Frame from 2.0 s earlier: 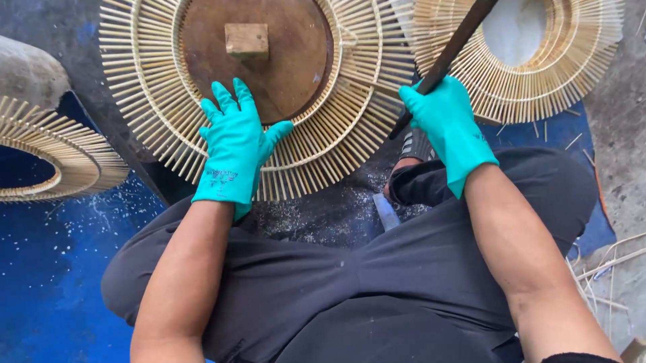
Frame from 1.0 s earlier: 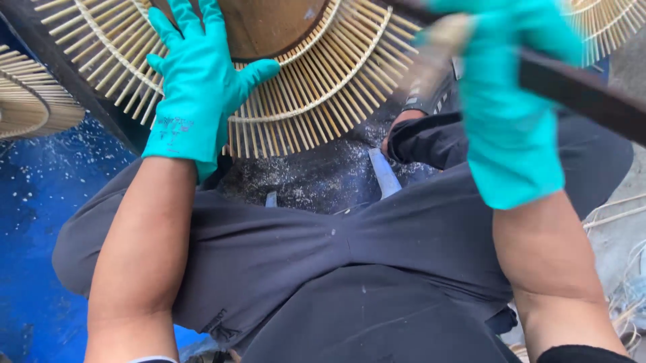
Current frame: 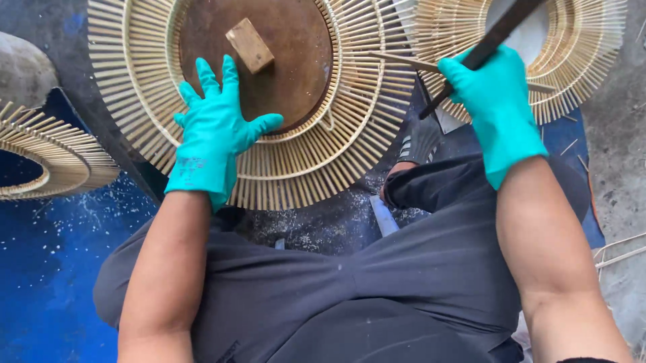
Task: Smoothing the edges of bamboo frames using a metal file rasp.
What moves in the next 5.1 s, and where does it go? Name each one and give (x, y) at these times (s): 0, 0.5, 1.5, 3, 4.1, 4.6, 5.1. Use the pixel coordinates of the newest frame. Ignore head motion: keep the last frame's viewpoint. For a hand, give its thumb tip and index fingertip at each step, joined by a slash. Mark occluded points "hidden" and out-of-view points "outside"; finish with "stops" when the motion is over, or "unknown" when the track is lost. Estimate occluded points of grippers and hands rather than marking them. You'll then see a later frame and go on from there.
bamboo sunburst frame with wooden center disc: (255, 55) (262, 59) (260, 64) (254, 62) (250, 58) (252, 61) (242, 54)
long dark metal file rasp: (482, 52) (455, 54) (457, 40) (472, 38) (460, 37) (450, 40) (538, 86)
thin flat bamboo stick: (440, 69) (417, 78) (416, 77) (431, 65) (423, 71) (415, 74) (433, 99)
left hand: (280, 127)/(226, 55) (280, 133)/(233, 52) (276, 136)/(237, 62) (269, 124)/(226, 56) (278, 120)/(225, 49) (280, 122)/(225, 47) (274, 113)/(217, 55)
right hand: (444, 62)/(452, 67) (417, 75)/(430, 77) (417, 72)/(433, 71) (429, 59)/(440, 65) (422, 64)/(435, 66) (413, 73)/(430, 73) (451, 83)/(455, 75)

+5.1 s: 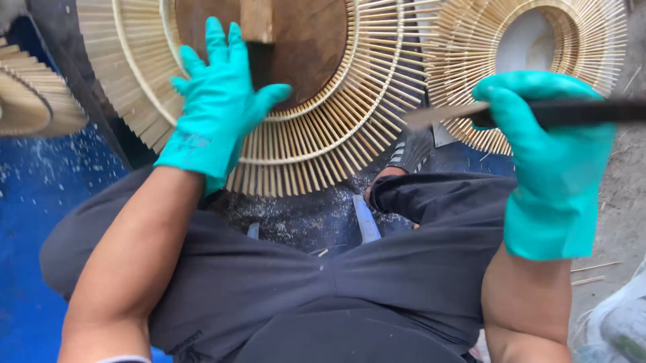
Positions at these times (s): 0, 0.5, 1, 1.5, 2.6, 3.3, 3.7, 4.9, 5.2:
bamboo sunburst frame with wooden center disc: (260, 32) (266, 38) (274, 46) (272, 39) (278, 25) (270, 15) (274, 21) (281, 21) (280, 17)
long dark metal file rasp: (565, 113) (488, 146) (461, 177) (486, 173) (571, 43) (557, 45) (503, 133) (485, 49) (501, 49)
thin flat bamboo stick: (459, 111) (370, 158) (343, 148) (372, 137) (475, 69) (445, 69) (396, 135) (428, 87) (440, 89)
left hand: (284, 100)/(233, 28) (299, 93)/(238, 20) (302, 89)/(246, 23) (300, 93)/(247, 19) (287, 104)/(253, 27) (292, 100)/(249, 21) (289, 96)/(245, 13) (291, 105)/(258, 20) (286, 105)/(259, 20)
right hand: (480, 98)/(484, 90) (402, 136)/(398, 136) (381, 142)/(382, 137) (402, 137)/(399, 134) (480, 58)/(483, 59) (462, 62)/(465, 67) (414, 107)/(411, 103) (432, 76)/(439, 85) (446, 81)/(450, 89)

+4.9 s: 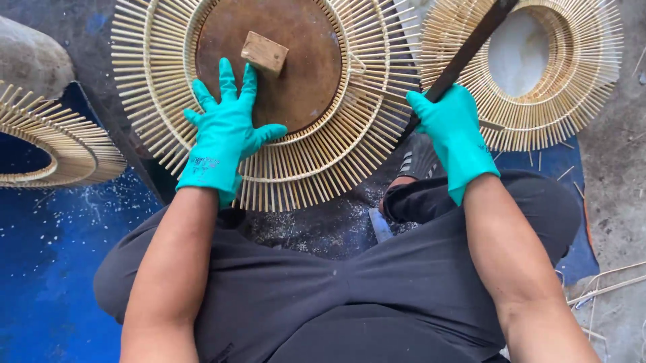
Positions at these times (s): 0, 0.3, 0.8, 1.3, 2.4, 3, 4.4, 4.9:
long dark metal file rasp: (459, 63) (470, 64) (473, 136) (484, 64) (460, 60) (499, 78) (423, 195) (426, 191)
thin flat bamboo stick: (412, 103) (420, 105) (378, 131) (440, 88) (421, 90) (455, 125) (429, 187) (437, 195)
left hand: (286, 134)/(249, 65) (282, 135)/(250, 64) (277, 137)/(253, 66) (286, 133)/(246, 62) (284, 138)/(253, 67) (284, 133)/(252, 61) (273, 131)/(256, 63) (266, 129)/(252, 60)
right hand: (414, 92)/(422, 100) (423, 98)/(430, 104) (397, 122)/(398, 127) (440, 82)/(446, 89) (421, 82)/(429, 89) (453, 113)/(472, 98) (434, 164)/(410, 159) (436, 159)/(414, 148)

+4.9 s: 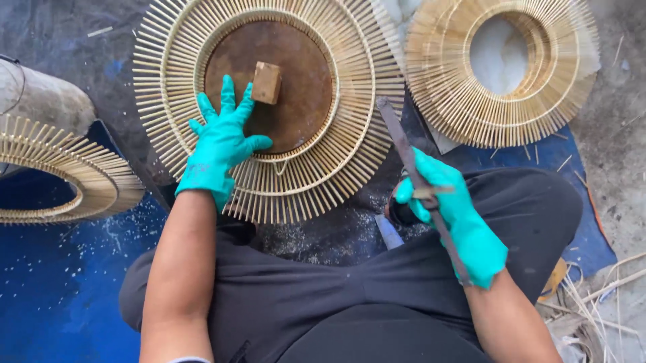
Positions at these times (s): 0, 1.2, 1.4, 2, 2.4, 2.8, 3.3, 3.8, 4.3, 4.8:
bamboo sunburst frame with wooden center disc: (268, 88) (255, 98) (255, 100) (259, 101) (259, 94) (262, 97) (259, 99) (267, 102) (263, 99) (260, 98)
long dark metal file rasp: (422, 190) (385, 75) (434, 50) (413, 58) (446, 79) (405, 187) (407, 195) (412, 216) (407, 204) (399, 191)
thin flat bamboo stick: (432, 192) (375, 111) (413, 76) (405, 85) (411, 73) (374, 161) (379, 180) (381, 200) (382, 192) (376, 172)
left hand: (270, 148)/(254, 89) (286, 153)/(242, 117) (287, 149)/(235, 108) (279, 155)/(242, 106) (281, 150)/(241, 101) (279, 151)/(250, 100) (276, 154)/(247, 99) (272, 150)/(247, 100) (276, 150)/(243, 96) (281, 146)/(241, 96)
right hand: (426, 158)/(406, 151) (380, 106)/(388, 104) (417, 75)/(429, 79) (410, 81)/(421, 82) (436, 81)/(430, 77) (405, 162)/(392, 154) (399, 171)/(385, 162) (401, 187)/(387, 177) (397, 182)/(381, 174) (399, 168)/(387, 157)

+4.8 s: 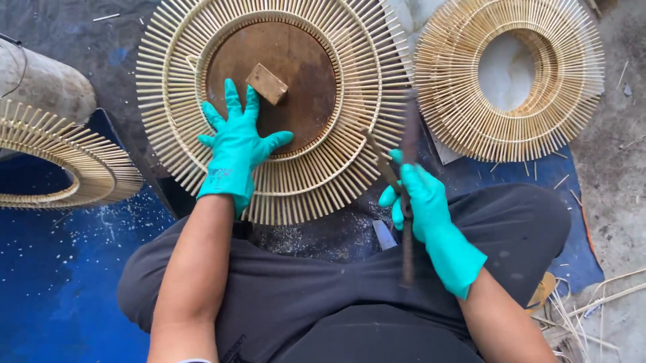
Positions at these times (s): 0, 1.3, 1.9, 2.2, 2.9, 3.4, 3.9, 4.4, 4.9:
long dark metal file rasp: (409, 190) (438, 74) (444, 76) (433, 76) (437, 83) (434, 77) (468, 87) (442, 168) (474, 158)
thin flat bamboo stick: (386, 169) (409, 93) (418, 89) (410, 96) (415, 95) (415, 95) (387, 124) (348, 163) (384, 144)
left hand: (290, 139)/(251, 85) (293, 142)/(249, 85) (287, 142)/(243, 88) (289, 146)/(245, 88) (293, 151)/(250, 92) (291, 151)/(248, 92) (276, 148)/(255, 91) (292, 139)/(249, 85) (287, 143)/(251, 83)
right hand: (410, 167)/(397, 154) (413, 89)/(430, 92) (421, 81)/(434, 85) (412, 89)/(425, 93) (419, 88)/(430, 95) (417, 88)/(429, 94) (454, 79)/(454, 85) (380, 148)/(372, 141) (404, 137)/(392, 133)

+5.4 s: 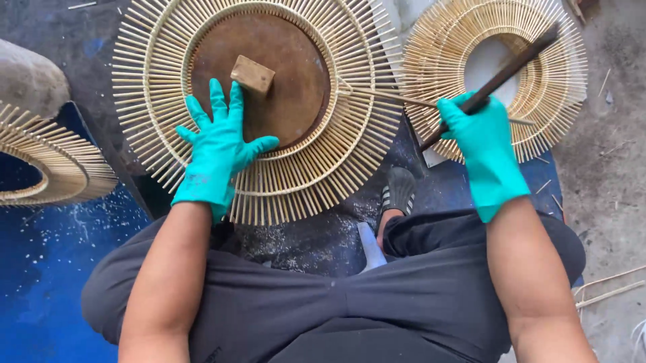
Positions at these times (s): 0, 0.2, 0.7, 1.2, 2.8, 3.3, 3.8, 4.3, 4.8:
bamboo sunburst frame with wooden center disc: (260, 81) (266, 89) (262, 90) (264, 89) (255, 95) (250, 92) (264, 96) (258, 94) (262, 113)
long dark metal file rasp: (490, 89) (471, 92) (444, 100) (452, 95) (434, 95) (463, 105) hidden hidden hidden
thin flat bamboo stick: (434, 106) (428, 111) (407, 120) (421, 106) (405, 118) (365, 121) hidden hidden hidden
left hand: (276, 146)/(235, 85) (270, 153)/(241, 90) (279, 154)/(241, 88) (270, 149)/(241, 92) (268, 153)/(231, 87) (267, 145)/(224, 83) (180, 143)/(171, 132) (173, 138)/(157, 116) (287, 228)/(308, 203)
right hand: (444, 103)/(448, 108) (432, 106)/(437, 113) (411, 117)/(417, 126) (425, 102)/(432, 107) (412, 114)/(419, 118) (401, 107)/(400, 110) (462, 89)/(456, 94) (435, 215)/(433, 217) (506, 239)/(502, 240)

